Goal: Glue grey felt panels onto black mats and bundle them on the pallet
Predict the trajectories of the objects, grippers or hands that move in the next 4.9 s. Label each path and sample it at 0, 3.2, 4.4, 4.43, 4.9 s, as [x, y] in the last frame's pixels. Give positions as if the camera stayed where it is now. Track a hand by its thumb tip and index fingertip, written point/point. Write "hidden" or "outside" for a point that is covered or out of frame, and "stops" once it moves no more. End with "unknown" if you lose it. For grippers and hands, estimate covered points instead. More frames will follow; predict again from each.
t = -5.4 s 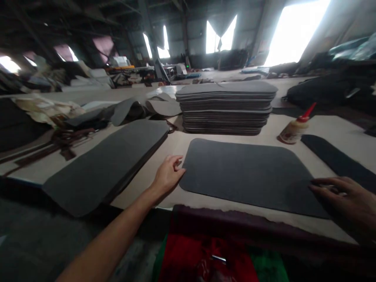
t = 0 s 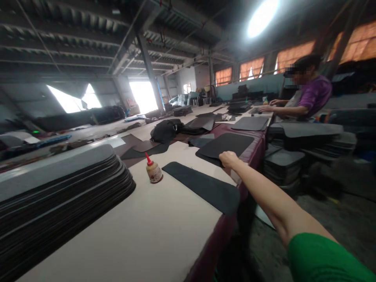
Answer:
black mat with grey felt backing: [226, 146] [215, 162] stops
glue bottle with red nozzle: [154, 171] hidden outside outside [67, 263]

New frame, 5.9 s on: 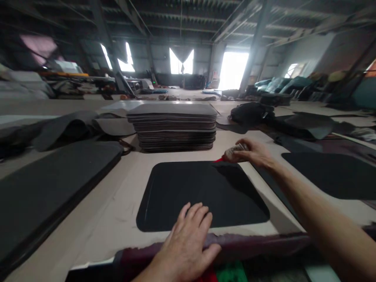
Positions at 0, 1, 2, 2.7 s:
glue bottle with red nozzle: [193, 152] [168, 155] hidden [301, 197]

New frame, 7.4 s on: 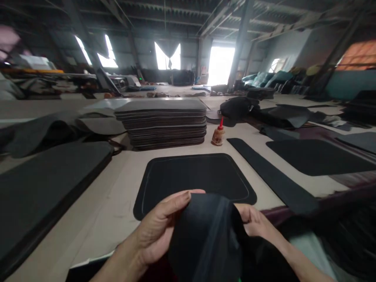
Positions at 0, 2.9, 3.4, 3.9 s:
black fabric strip: [217, 239] [201, 194] [200, 199] [199, 202]
left hand: [191, 192]/[205, 194] [137, 193]/[133, 199] [137, 204]/[135, 209] [144, 200]/[142, 190]
right hand: [231, 235]/[233, 233] [247, 186]/[255, 183] unknown

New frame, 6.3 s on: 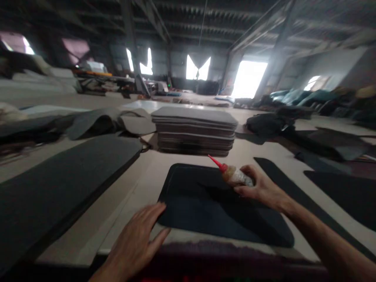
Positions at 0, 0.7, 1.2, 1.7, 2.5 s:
glue bottle with red nozzle: [236, 177] [180, 221] [176, 216] [207, 214] hidden
left hand: [164, 232]/[164, 209] [160, 227]/[152, 195] [161, 227]/[162, 198] [162, 226]/[162, 200] [163, 222]/[161, 201]
right hand: [235, 190]/[238, 176] [188, 220]/[189, 208] [181, 214]/[183, 207] [211, 211]/[212, 204] unknown

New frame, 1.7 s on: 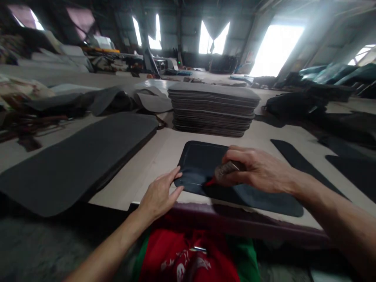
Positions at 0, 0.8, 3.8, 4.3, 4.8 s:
grey felt panel: [82, 157] [82, 157] [96, 145] [94, 148] [89, 148]
left hand: [180, 186]/[179, 167] [181, 184]/[178, 169] [100, 174]/[99, 169] [91, 177]/[91, 182] [93, 177]/[92, 179]

